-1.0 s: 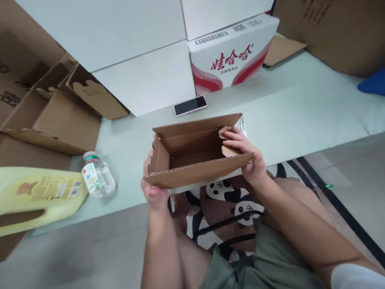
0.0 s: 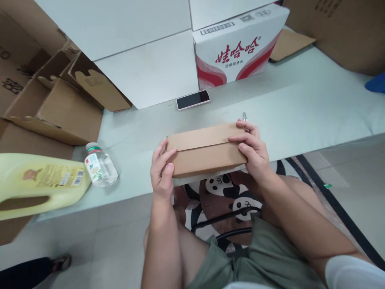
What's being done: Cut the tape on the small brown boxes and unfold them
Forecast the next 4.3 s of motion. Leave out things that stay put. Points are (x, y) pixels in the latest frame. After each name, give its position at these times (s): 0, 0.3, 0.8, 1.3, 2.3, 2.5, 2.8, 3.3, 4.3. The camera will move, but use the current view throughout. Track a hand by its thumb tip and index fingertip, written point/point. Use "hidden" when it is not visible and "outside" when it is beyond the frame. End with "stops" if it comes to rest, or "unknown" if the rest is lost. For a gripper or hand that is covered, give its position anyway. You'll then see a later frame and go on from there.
small brown cardboard box: (206, 149) (193, 146) (192, 132) (208, 135) (196, 159) (210, 159) stops
white utility knife: (244, 118) (244, 118) (244, 118) (244, 118) (241, 128) (250, 121) (233, 158) (226, 160) (219, 154)
left hand: (172, 164)/(175, 150) (153, 162)/(158, 149) (148, 153)/(158, 147) (200, 162)/(201, 166) (177, 164)/(179, 147) (191, 164)/(194, 147) (205, 164)/(205, 146) stops
right hand: (237, 144)/(227, 143) (244, 139)/(237, 121) (230, 157)/(221, 130) (238, 153)/(230, 152) (248, 138)/(246, 134) (254, 140)/(248, 131) (233, 161)/(224, 157) (232, 164)/(221, 160) (226, 160)/(217, 155)

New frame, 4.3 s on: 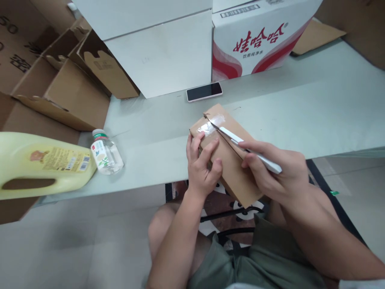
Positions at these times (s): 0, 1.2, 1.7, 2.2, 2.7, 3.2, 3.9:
small brown cardboard box: (227, 154) (227, 155) (223, 152) (207, 123) (215, 127) (221, 138) (196, 137)
white utility knife: (245, 147) (236, 144) (289, 119) (255, 115) (261, 107) stops
left hand: (218, 159)/(219, 141) (218, 159)/(218, 141) (202, 156)/(201, 138) (176, 142)/(173, 136) (188, 148)/(179, 135) (181, 147)/(174, 141) (150, 140)/(159, 140)
right hand: (245, 156)/(235, 150) (242, 154)/(232, 147) (283, 139)/(281, 124) (245, 143)/(241, 128) (238, 149)/(243, 134) (271, 130)/(271, 139) (260, 132)/(254, 125)

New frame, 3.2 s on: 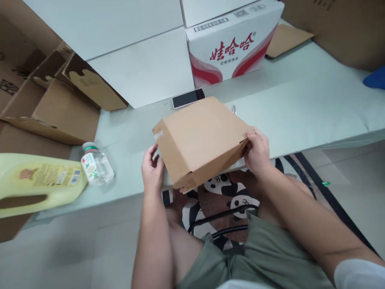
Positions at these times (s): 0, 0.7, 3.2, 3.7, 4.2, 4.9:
small brown cardboard box: (202, 143) (178, 144) (196, 177) (198, 169) (200, 162) (304, 95)
left hand: (165, 154)/(159, 149) (134, 151)/(145, 149) (154, 193)/(161, 168) unknown
right hand: (245, 132)/(247, 140) (234, 135)/(232, 128) (239, 155)/(224, 147) unknown

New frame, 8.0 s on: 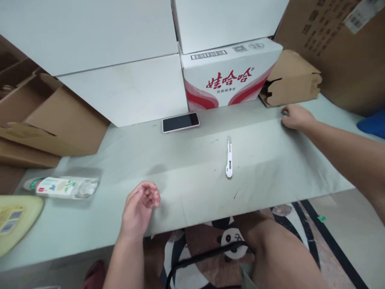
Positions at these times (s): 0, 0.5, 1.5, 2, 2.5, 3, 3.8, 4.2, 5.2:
small brown cardboard box: (57, 119) (57, 119) (57, 119) (52, 153) (163, 178) (146, 209) (159, 219) (161, 206) (157, 195)
left hand: (146, 189)/(153, 190) (145, 186)/(153, 188) (46, 238)/(75, 229) (18, 257)/(37, 251) (93, 217)/(101, 188) (99, 229)/(90, 190) (114, 264)/(136, 224) (119, 236)/(105, 198) (90, 221)/(104, 205)

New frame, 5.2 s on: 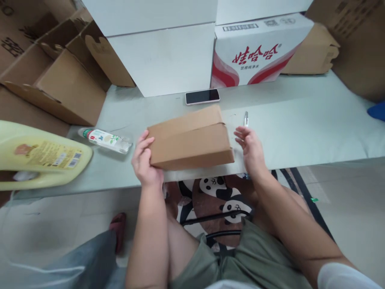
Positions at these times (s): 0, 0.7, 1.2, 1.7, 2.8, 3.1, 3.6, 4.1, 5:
small brown cardboard box: (189, 140) (200, 117) (210, 131) (195, 145) (197, 147) (194, 147) (194, 147) (198, 148) (197, 146)
white utility knife: (246, 120) (246, 120) (246, 120) (246, 120) (247, 151) (226, 156) (221, 161) (227, 163) (234, 164)
left hand: (146, 148)/(152, 141) (178, 146)/(187, 164) (192, 152)/(187, 161) (168, 153)/(159, 135) (174, 148)/(168, 135) stops
right hand: (244, 137)/(234, 130) (234, 159)/(233, 133) (240, 146)/(236, 143) (223, 163)/(221, 157) (260, 156)/(254, 151) (233, 166)/(228, 167) (224, 168)/(223, 172) (232, 168)/(230, 173) (244, 173)/(236, 172)

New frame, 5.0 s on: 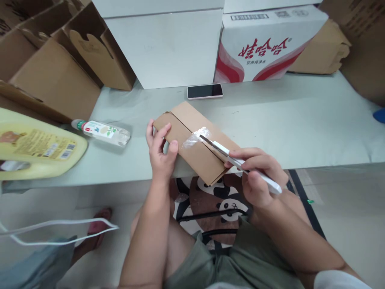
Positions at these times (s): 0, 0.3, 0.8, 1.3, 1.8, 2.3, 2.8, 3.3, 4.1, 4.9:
small brown cardboard box: (197, 143) (198, 143) (197, 144) (182, 139) (193, 134) (210, 128) (205, 125) (213, 154) (214, 128) (204, 146)
white utility knife: (241, 164) (234, 162) (270, 159) (252, 120) (250, 121) (250, 121) (250, 121) hidden hidden hidden
left hand: (176, 142)/(169, 128) (175, 142)/(170, 128) (173, 142)/(167, 128) (146, 135)/(149, 126) (158, 137)/(160, 131) (169, 147)/(170, 130) (171, 139)/(168, 151) (183, 155)/(178, 148) (173, 147)/(173, 132) (173, 146)/(167, 141)
right hand: (247, 174)/(239, 172) (239, 169)/(230, 171) (284, 161)/(275, 164) (233, 146)/(232, 139) (232, 152)/(226, 136) (234, 156)/(249, 125) (244, 142)/(239, 137) (273, 140)/(271, 141) (245, 134)/(240, 131) (254, 137)/(250, 127)

